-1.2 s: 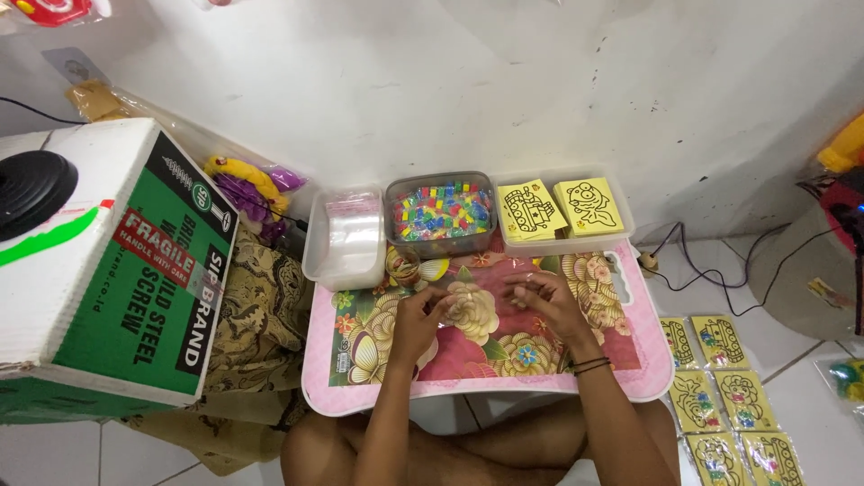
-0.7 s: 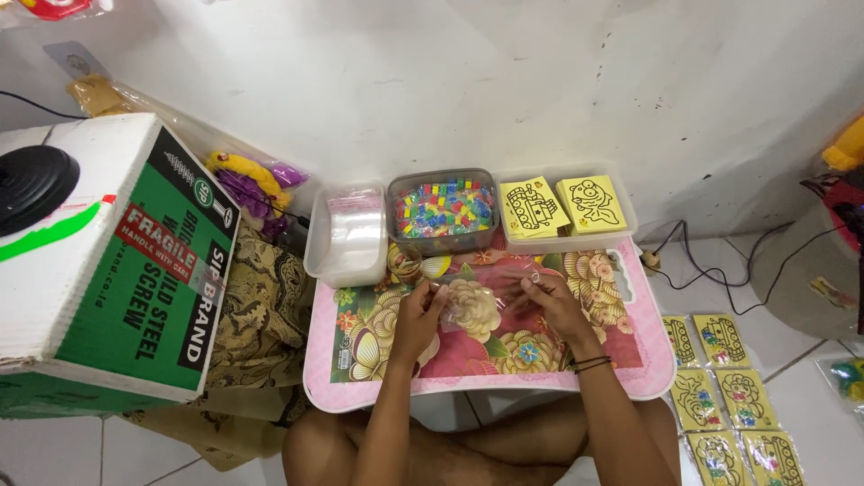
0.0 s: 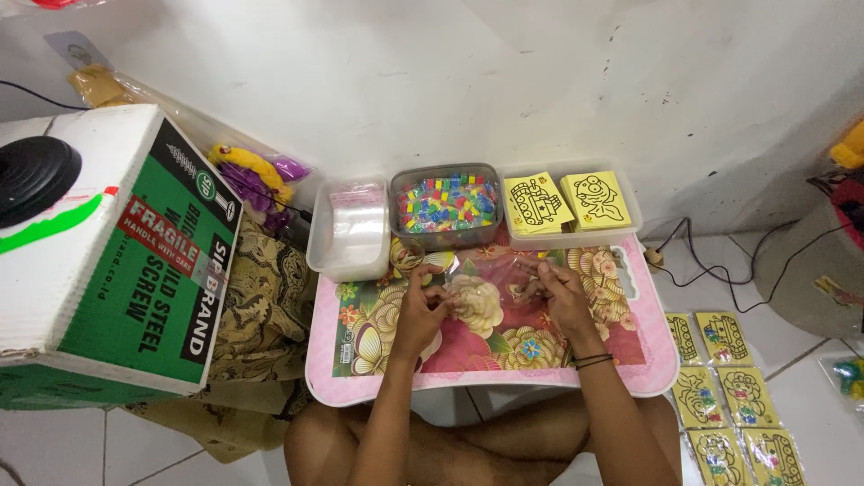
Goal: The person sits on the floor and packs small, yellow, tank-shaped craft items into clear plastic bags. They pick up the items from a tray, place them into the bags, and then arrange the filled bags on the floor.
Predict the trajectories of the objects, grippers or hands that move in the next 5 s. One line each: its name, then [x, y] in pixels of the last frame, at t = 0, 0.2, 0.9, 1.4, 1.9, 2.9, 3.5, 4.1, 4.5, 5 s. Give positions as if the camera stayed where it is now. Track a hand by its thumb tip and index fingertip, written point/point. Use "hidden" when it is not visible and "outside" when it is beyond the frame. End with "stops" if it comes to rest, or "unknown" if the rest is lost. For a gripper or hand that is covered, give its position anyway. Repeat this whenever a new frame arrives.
yellow card with tank drawing: [537, 204] [537, 204] [537, 204] [537, 204] [537, 204] [537, 204] [537, 204] [537, 199] [581, 216] [552, 261]
left hand: [456, 301]/[440, 272] [462, 302]/[444, 277] [465, 306]/[458, 272] [458, 301]/[459, 278] [454, 300]/[455, 279] stops
right hand: [542, 261]/[520, 258] [546, 263]/[524, 258] [538, 265]/[513, 275] [546, 270]/[528, 255] [557, 263]/[539, 246] [538, 272]/[539, 241] [577, 231]/[574, 218] [549, 220]/[577, 204] [610, 209]/[619, 203] [585, 252]/[587, 247]

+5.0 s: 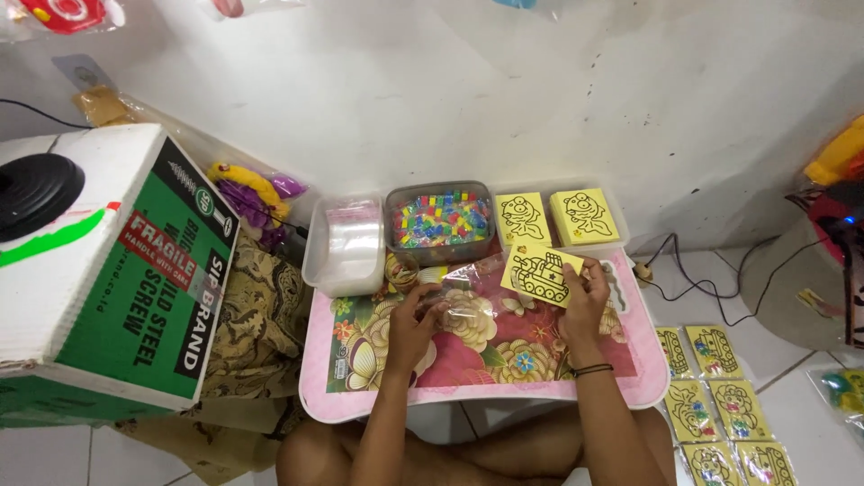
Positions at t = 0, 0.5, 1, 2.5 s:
yellow card with tank drawing: [541, 274] [533, 283] [517, 292] [488, 299]
right hand: [572, 264]/[575, 260] [561, 268]/[559, 261] [527, 281]/[535, 260] [519, 290]/[520, 276]

